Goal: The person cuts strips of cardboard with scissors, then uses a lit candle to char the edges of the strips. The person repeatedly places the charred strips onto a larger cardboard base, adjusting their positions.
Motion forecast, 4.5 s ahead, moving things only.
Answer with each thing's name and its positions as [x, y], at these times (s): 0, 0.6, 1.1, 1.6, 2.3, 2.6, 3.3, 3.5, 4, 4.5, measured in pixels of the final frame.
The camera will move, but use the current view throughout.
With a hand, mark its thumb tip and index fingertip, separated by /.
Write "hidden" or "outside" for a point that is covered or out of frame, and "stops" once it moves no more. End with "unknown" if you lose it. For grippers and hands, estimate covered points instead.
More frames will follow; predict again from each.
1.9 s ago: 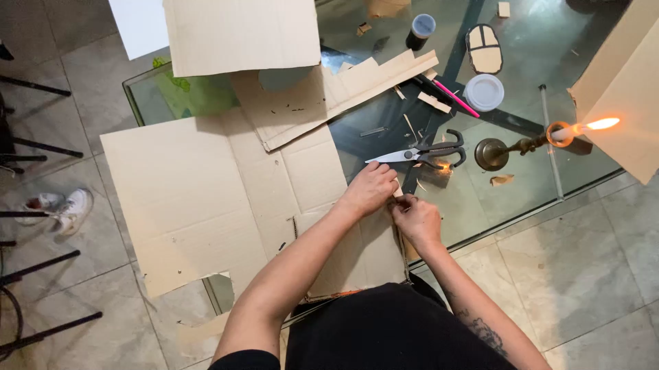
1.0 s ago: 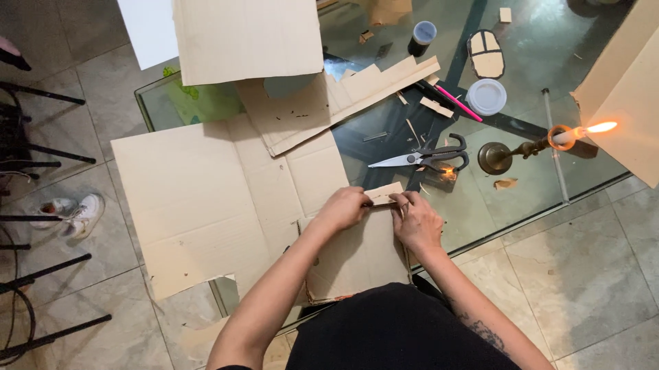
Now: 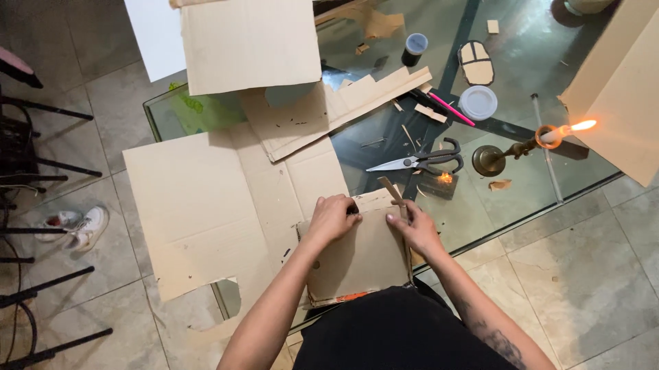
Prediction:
shallow cardboard tray with orange label: [356, 254] [381, 252] [416, 225] [432, 224] [437, 232] [442, 229] [439, 225] [443, 220] [451, 216] [448, 213]
short clear glue stick: [372, 143] [372, 137] [373, 132] [404, 119] [519, 145] [536, 132] stops
left hand: [359, 217]/[355, 211] [389, 152]/[383, 143] [358, 135]/[364, 133] [399, 133]/[394, 130] [515, 152]/[505, 147] [528, 136]/[522, 136] [518, 142]/[519, 134] stops
right hand: [387, 218]/[394, 203] [427, 233]/[430, 227] [475, 227]/[479, 220] [488, 225]/[488, 215] [486, 222]/[484, 214] [489, 223]/[482, 214] [487, 224]/[484, 214] [493, 220]/[491, 212] [503, 221]/[509, 212] [491, 224]/[502, 215]

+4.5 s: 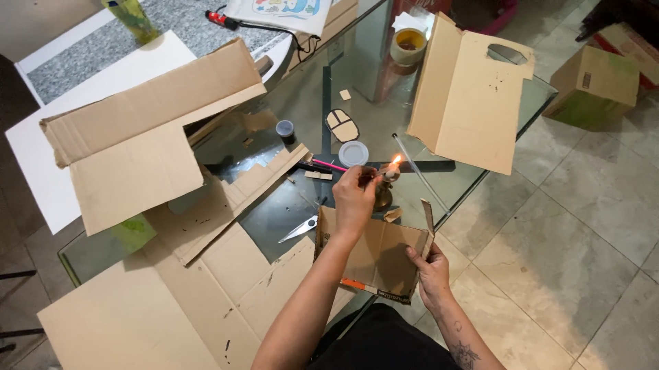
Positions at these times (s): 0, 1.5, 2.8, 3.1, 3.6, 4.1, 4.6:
short clear glue stick: [381, 173] [384, 170] [383, 167] [384, 166] [384, 166] [387, 167] [377, 190]
left hand: [378, 177]/[373, 174] [383, 173]/[376, 176] [379, 172]/[376, 171] [382, 171]/[377, 171] [381, 172]/[378, 174] [380, 170]/[379, 184] [368, 194]/[363, 197]

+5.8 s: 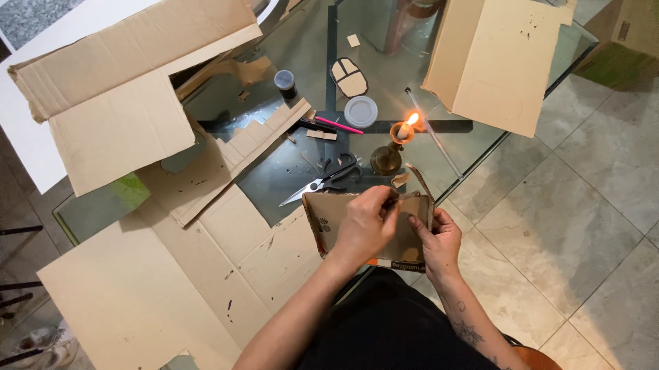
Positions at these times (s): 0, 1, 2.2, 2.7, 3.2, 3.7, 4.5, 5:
shallow cardboard tray with orange label: [370, 230] [369, 233] [367, 236] [360, 238] [331, 258] [318, 283] [313, 287] [311, 285]
short clear glue stick: [406, 196] [369, 195] hidden [319, 194] [275, 186] [284, 182] stops
left hand: [397, 206]/[396, 201] [370, 201]/[369, 201] [353, 201]/[351, 199] [324, 204]/[319, 201] [272, 191]/[267, 190] [337, 213]/[333, 208] [323, 230]/[323, 230] [322, 227]/[319, 227]
right hand: [407, 217]/[419, 213] [406, 220]/[418, 214] [399, 220]/[410, 215] [390, 221]/[401, 213] [358, 230]/[364, 221] [337, 254]/[353, 241] [330, 255]/[345, 238] [330, 256]/[332, 217]

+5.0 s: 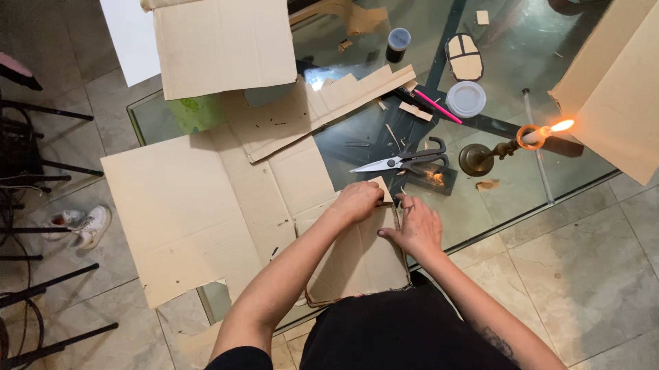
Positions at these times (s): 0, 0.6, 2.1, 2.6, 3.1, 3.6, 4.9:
left hand: [379, 202]/[375, 202] [365, 208]/[361, 209] [368, 207]/[365, 213] [368, 208]/[365, 213] [354, 208]/[350, 206] [365, 205]/[363, 210] [366, 200]/[364, 205]
right hand: [384, 234]/[398, 197] [382, 235]/[384, 206] [384, 203]/[383, 210] [383, 205]/[382, 209] [382, 204]/[383, 210] [381, 203]/[381, 206] [379, 205]/[377, 210]

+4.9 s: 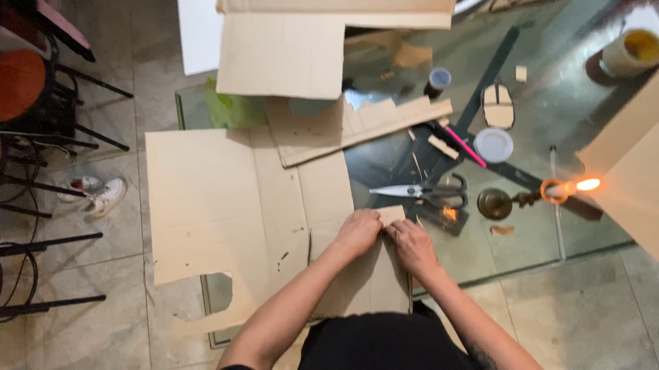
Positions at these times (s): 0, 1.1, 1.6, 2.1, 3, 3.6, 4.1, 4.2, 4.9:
shallow cardboard tray with orange label: [361, 271] [358, 268] [358, 270] [356, 267] [353, 269] [455, 305] outside outside outside
left hand: [379, 225]/[376, 229] [369, 235]/[367, 228] [376, 230]/[376, 233] [379, 228]/[377, 231] [376, 238]/[376, 235] [467, 281]/[461, 249] outside outside outside
right hand: [393, 232]/[389, 236] [395, 235]/[394, 230] [395, 230]/[395, 235] [392, 230]/[392, 233] [396, 252]/[400, 231] [489, 286]/[502, 267] outside outside outside

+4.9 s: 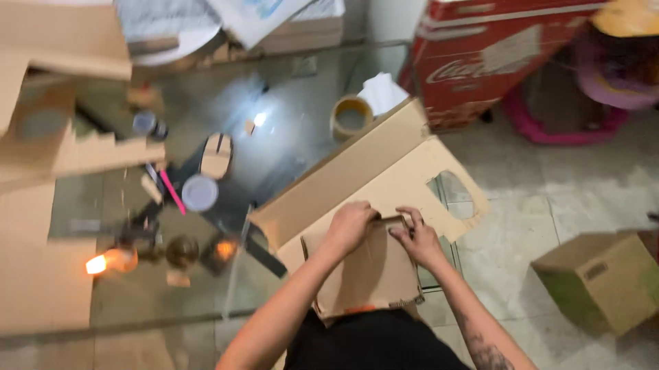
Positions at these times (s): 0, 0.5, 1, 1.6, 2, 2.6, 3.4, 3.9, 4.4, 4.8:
right hand: [393, 232]/[399, 210] [389, 227]/[389, 207] [389, 224]/[386, 213] [397, 212]/[392, 217] [398, 214]/[392, 218] [397, 215]/[391, 218] stops

